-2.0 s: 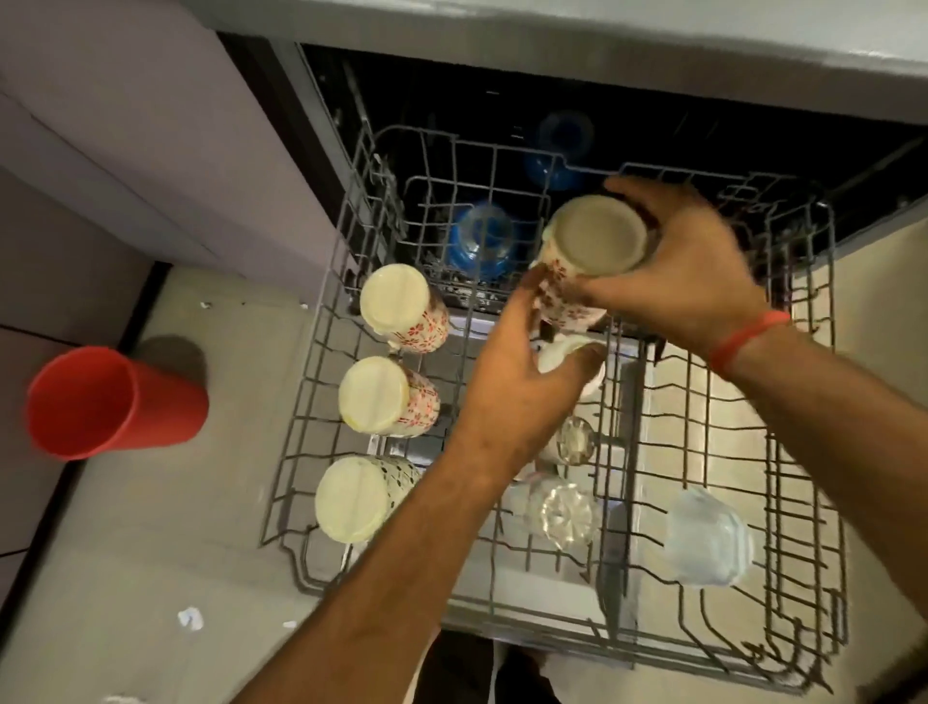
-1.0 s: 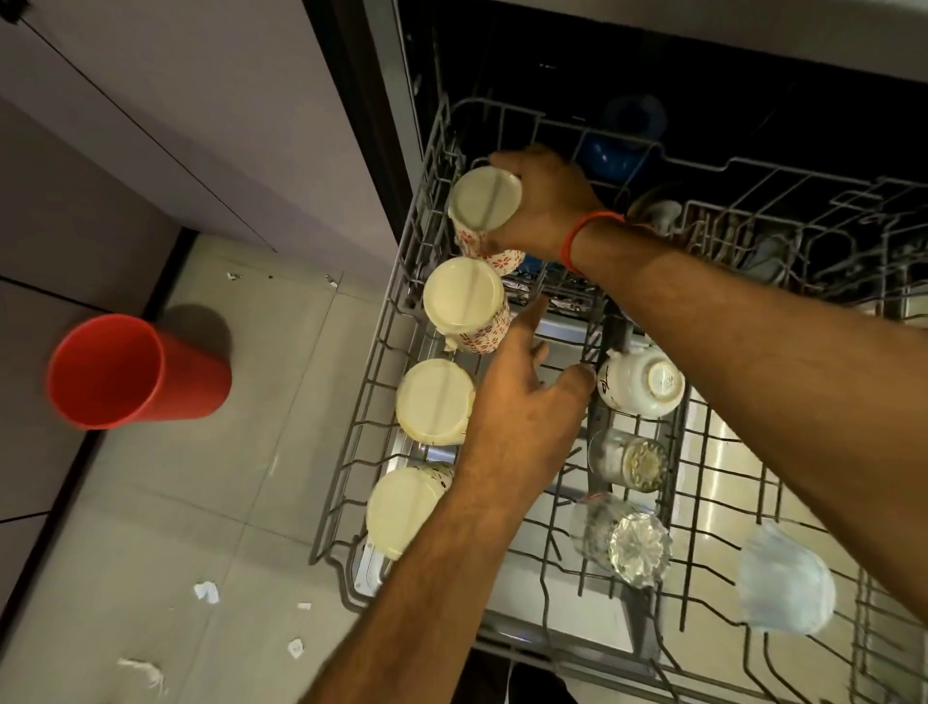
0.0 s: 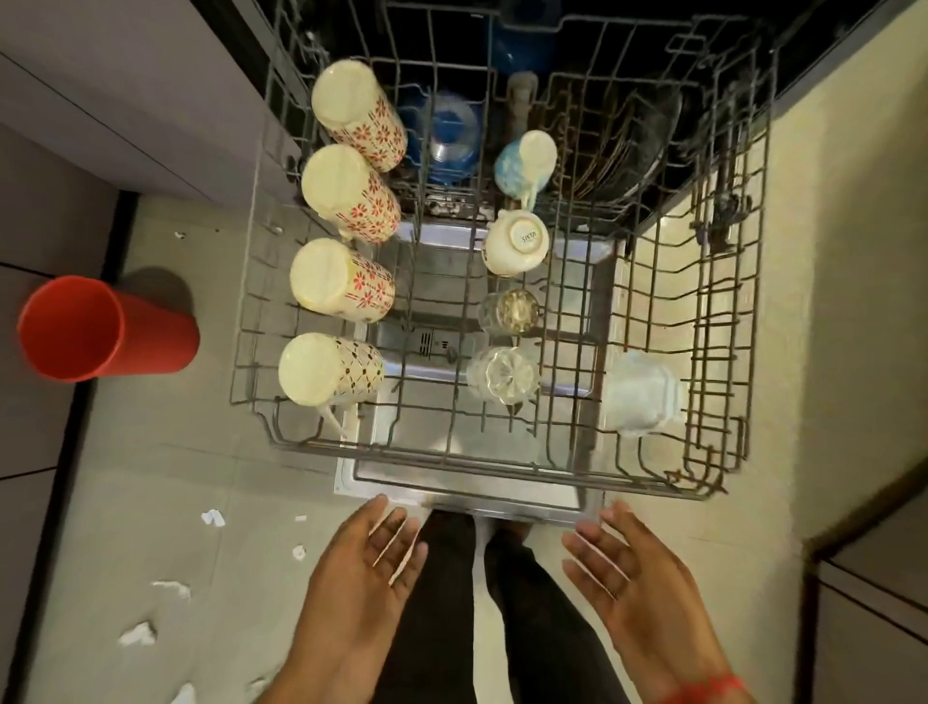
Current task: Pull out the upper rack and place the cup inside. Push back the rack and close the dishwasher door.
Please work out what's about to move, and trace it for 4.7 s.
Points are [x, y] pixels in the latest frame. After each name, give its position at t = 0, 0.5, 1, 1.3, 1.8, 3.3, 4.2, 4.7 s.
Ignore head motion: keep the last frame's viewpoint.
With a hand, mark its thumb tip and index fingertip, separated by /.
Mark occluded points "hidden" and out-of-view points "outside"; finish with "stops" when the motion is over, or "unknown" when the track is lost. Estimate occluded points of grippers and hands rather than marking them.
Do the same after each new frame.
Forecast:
grey wire dishwasher rack: [508, 261] [508, 265] [506, 256] [511, 192] [522, 76] outside hidden hidden
stainless steel dishwasher door: [481, 370] [481, 370] [481, 370] [481, 370] [481, 370] [481, 370] [481, 370] [482, 390]
left hand: [387, 501]/[399, 500] [386, 456]/[399, 446] [381, 440]/[391, 432] [390, 375]/[400, 375] [409, 247]/[414, 257] [424, 66]/[423, 99] [374, 503]/[394, 518] [376, 489]/[403, 486]
right hand: [615, 508]/[591, 509] [662, 470]/[629, 456] [641, 485]/[624, 469] [641, 409]/[617, 404] [656, 275]/[637, 276] [671, 88]/[645, 106] [554, 528]/[535, 540] [564, 513]/[531, 503]

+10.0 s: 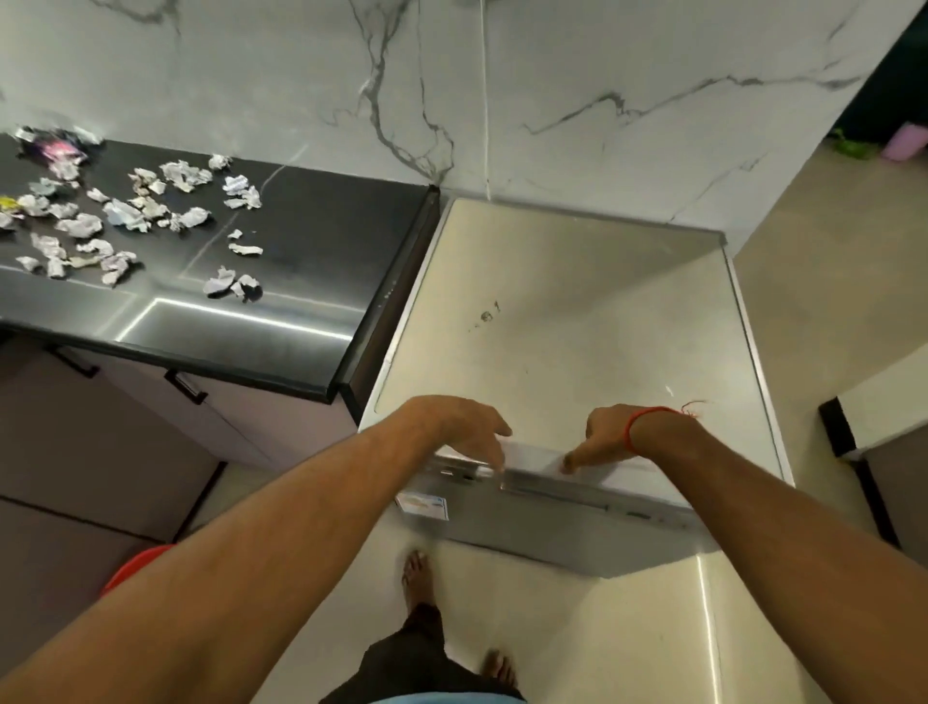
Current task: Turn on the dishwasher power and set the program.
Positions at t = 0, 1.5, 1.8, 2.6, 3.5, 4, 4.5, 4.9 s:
left hand: [499, 461]/[507, 425] [440, 38]/outside [433, 79]/[438, 4] [417, 311]/[405, 309] [387, 513]/[406, 547] [402, 471]/[425, 497] [406, 463]/[417, 499] [402, 465]/[412, 500]
right hand: [561, 465]/[596, 449] [495, 79]/[516, 44] [498, 119]/[524, 79] [485, 335]/[505, 297] [425, 558]/[421, 544] [439, 521]/[429, 518] [440, 503]/[435, 500] [438, 503]/[431, 499]

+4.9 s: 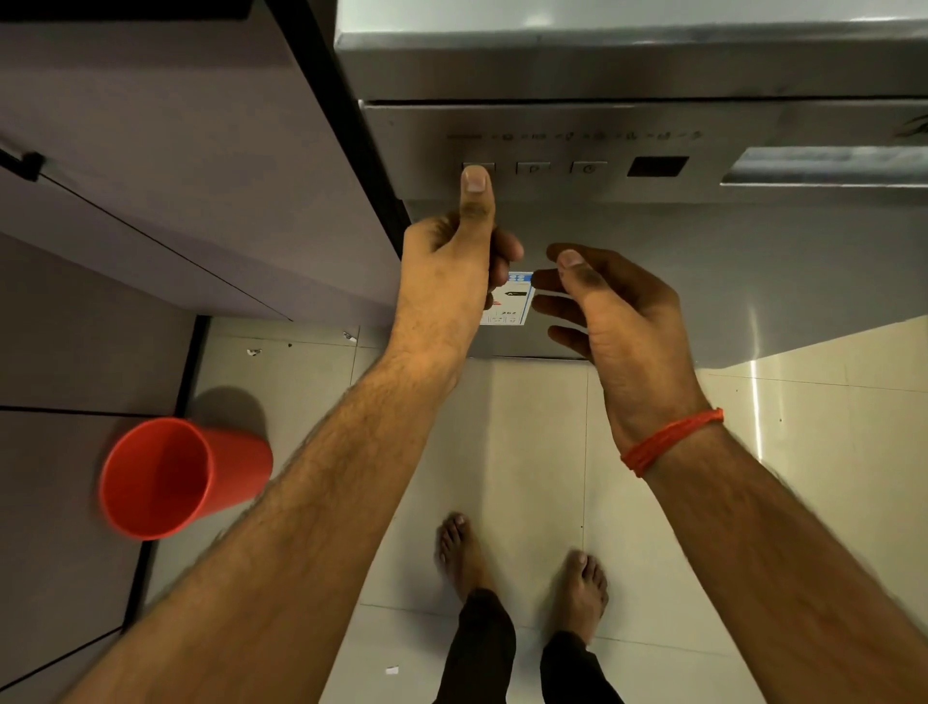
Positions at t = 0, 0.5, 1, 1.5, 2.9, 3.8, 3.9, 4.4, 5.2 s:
left hand: [473, 176]/[513, 252] [493, 182]/[520, 262] [541, 167]/[568, 252] [540, 184]/[569, 267] [540, 157]/[571, 251] outside outside outside outside
right hand: [569, 252]/[549, 248] [578, 247]/[562, 247] [608, 266]/[590, 259] [614, 276]/[600, 272] [697, 327]/[684, 320] outside outside outside outside

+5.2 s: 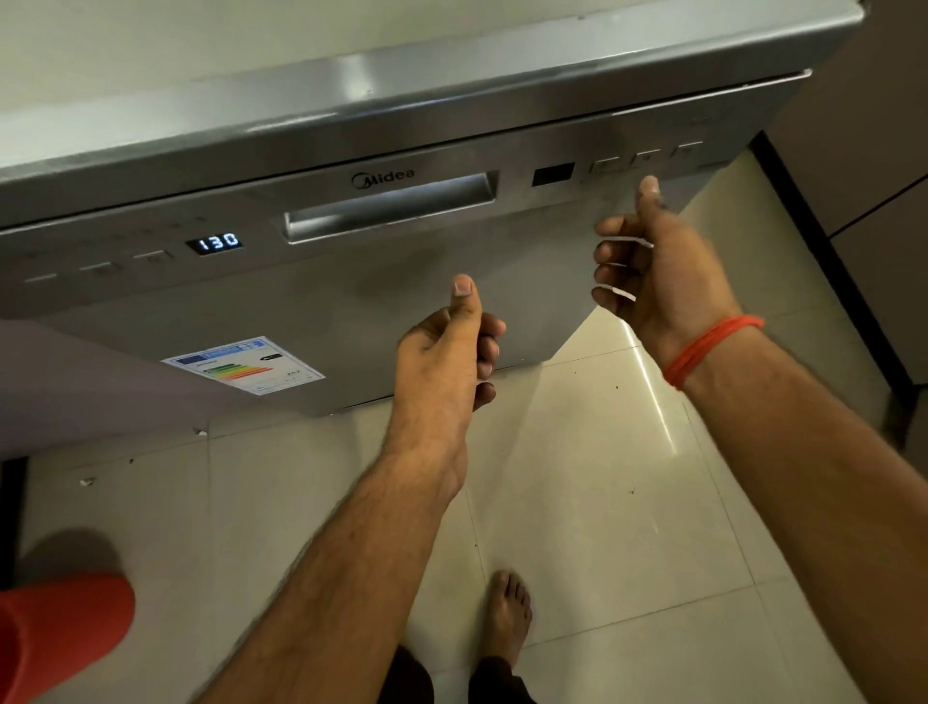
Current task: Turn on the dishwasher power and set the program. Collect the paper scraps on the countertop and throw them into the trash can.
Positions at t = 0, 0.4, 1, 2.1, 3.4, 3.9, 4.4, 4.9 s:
left hand: [468, 278]/[504, 325] [416, 340]/[403, 330] unknown
right hand: [646, 183]/[596, 233] [496, 311]/[512, 272] unknown

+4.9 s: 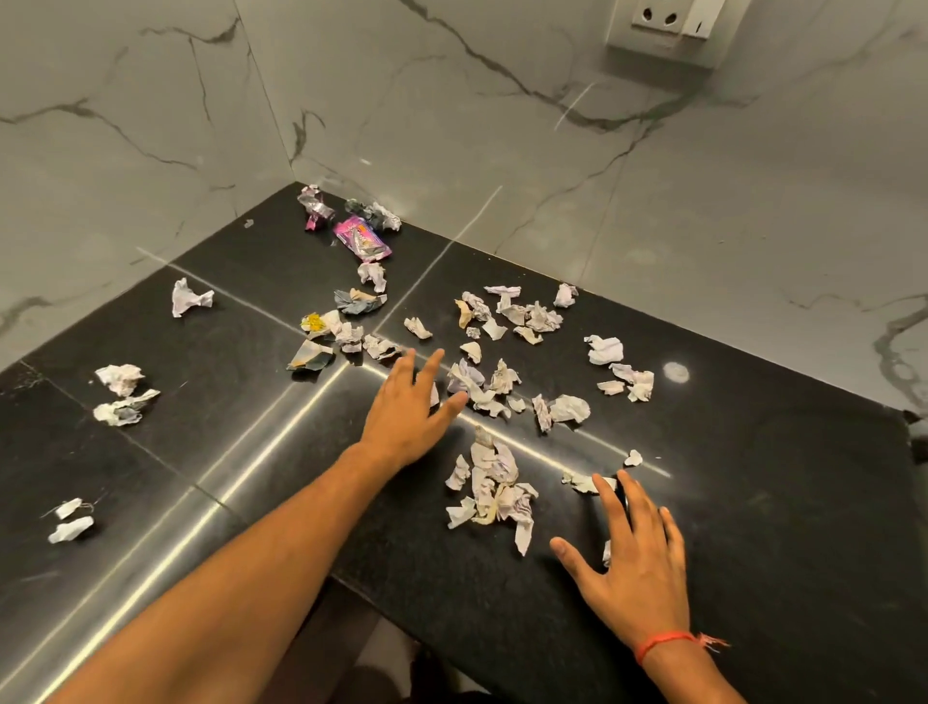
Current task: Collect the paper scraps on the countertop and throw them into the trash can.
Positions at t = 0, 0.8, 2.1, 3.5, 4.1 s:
bunch of crumpled paper scraps: [490, 486] [490, 486] [484, 451] [476, 428] [470, 512]
bunch of crumpled paper scraps: [615, 552] [614, 554] [528, 483] [562, 456] [603, 432]
left hand: [464, 393]/[439, 350] [590, 423]/[595, 381] [504, 480]/[492, 435] [485, 423]/[483, 440] [454, 487]/[469, 496]
right hand: [558, 537]/[597, 474] [557, 532]/[600, 467] [495, 513]/[524, 435] [562, 442]/[565, 464] [621, 409]/[627, 428]

